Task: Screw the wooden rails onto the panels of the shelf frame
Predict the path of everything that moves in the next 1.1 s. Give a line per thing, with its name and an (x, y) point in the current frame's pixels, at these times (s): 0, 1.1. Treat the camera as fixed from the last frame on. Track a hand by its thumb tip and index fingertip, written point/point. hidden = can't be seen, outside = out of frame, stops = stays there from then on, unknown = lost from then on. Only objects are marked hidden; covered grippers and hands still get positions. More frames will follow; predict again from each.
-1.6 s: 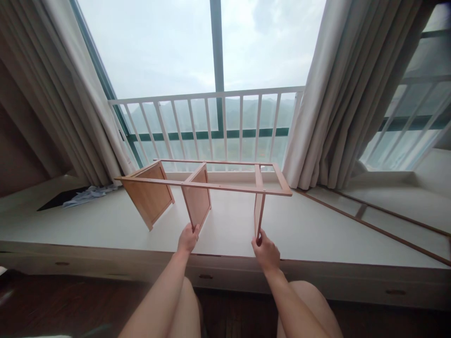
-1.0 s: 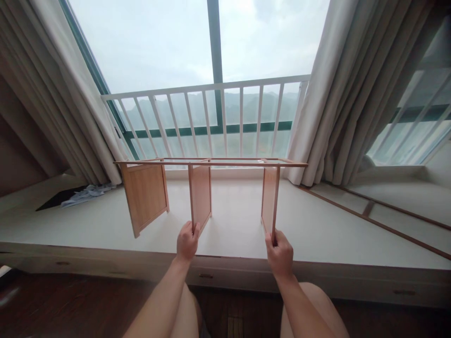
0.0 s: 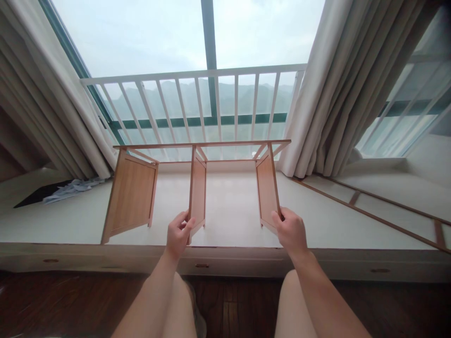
left hand: (195, 219)/(196, 217) (194, 199)/(199, 189)
right hand: (275, 212)/(277, 221) (267, 194)/(268, 200)

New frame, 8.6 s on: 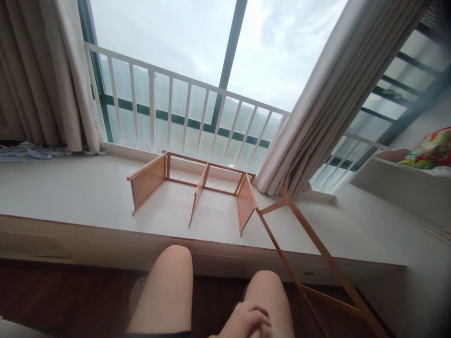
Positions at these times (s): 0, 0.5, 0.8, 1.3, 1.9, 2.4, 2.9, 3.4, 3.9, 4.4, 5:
ladder-shaped wooden side rail: hidden hidden hidden (237, 225) (197, 212) (193, 210) (191, 206) (190, 208) (193, 208) (194, 209) (196, 210)
left hand: outside/(271, 331) (238, 288)/(240, 281) (236, 276)/(236, 271) (216, 247)/(217, 240) (191, 231)/(190, 228) (191, 230)/(187, 229) (191, 229)/(184, 227) (192, 228)/(185, 225) stops

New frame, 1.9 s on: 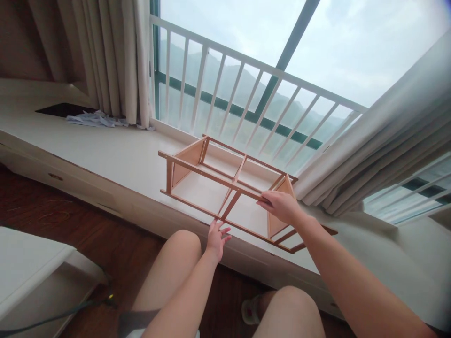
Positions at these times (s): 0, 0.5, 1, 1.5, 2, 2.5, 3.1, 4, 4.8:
ladder-shaped wooden side rail: (232, 205) (227, 201) (226, 197) (225, 199) (227, 199) (228, 200) stops
right hand: (258, 202)/(265, 205) (250, 196)/(257, 199) (245, 194)/(256, 199) (245, 198)/(256, 205) (248, 198)/(259, 203) (249, 201)/(258, 204) (257, 204)/(263, 195) (263, 201)/(265, 205) (261, 203)/(265, 203)

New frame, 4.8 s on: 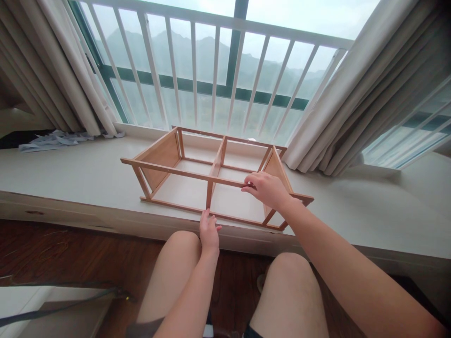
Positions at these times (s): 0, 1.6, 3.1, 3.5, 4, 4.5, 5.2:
wooden shelf frame with three panels: (218, 165) (218, 166) (244, 172) stops
ladder-shaped wooden side rail: (211, 194) (208, 191) (240, 199) (244, 201) (243, 204) (247, 203) (249, 205)
right hand: (242, 188)/(248, 187) (270, 208)/(282, 201) (304, 208)/(301, 212) (303, 210)/(304, 215) (302, 210)/(303, 213) (303, 209)/(307, 217) (306, 210)/(308, 216)

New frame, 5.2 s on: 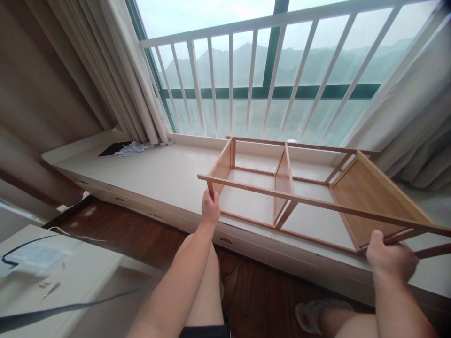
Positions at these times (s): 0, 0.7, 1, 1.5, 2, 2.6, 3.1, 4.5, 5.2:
left hand: (216, 193)/(215, 191) (216, 194)/(213, 188) (215, 195)/(213, 189) (216, 195)/(210, 185) (217, 195)/(208, 185) (217, 200)/(204, 190) (206, 214)/(210, 210) (77, 271)/(86, 263) (53, 294)/(56, 291)
right hand: (375, 233)/(378, 241) (365, 230)/(382, 240) (374, 231)/(382, 242) (373, 233)/(381, 242) (372, 234)/(402, 238) (387, 247)/(418, 248) (404, 282)/(383, 274) (236, 273)/(245, 280) (236, 275)/(245, 283)

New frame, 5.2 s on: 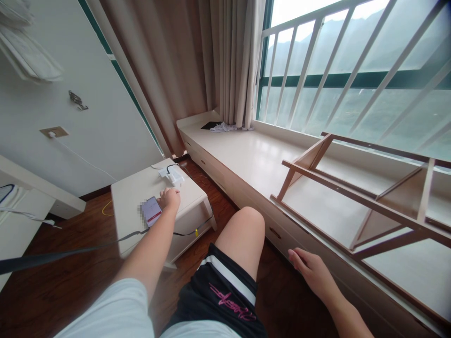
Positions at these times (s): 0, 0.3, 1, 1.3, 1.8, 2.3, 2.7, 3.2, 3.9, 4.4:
ladder-shaped wooden side rail: (390, 245) (390, 245) (390, 245) (390, 245) (390, 245) (390, 245) (390, 245) (401, 243) (413, 250) (414, 249)
small metal screw: hidden hidden (187, 175) (238, 177) (305, 182) (284, 170) (284, 166) stops
left hand: (179, 194)/(179, 193) (178, 192)/(179, 193) (187, 171)/(187, 171) (238, 178)/(237, 176) (297, 185)/(301, 183) (283, 176)/(283, 173) (282, 173)/(280, 169) (290, 175)/(285, 166) (293, 176)/(294, 172) (292, 175)/(294, 174)
right hand: (290, 254)/(295, 266) (289, 253)/(294, 266) (286, 249)/(290, 262) (294, 247)/(294, 259) (303, 191)/(306, 182) (285, 174)/(286, 170) (284, 169)/(287, 166) (291, 166)/(286, 163) (287, 164)/(285, 166) (287, 163)/(288, 166)

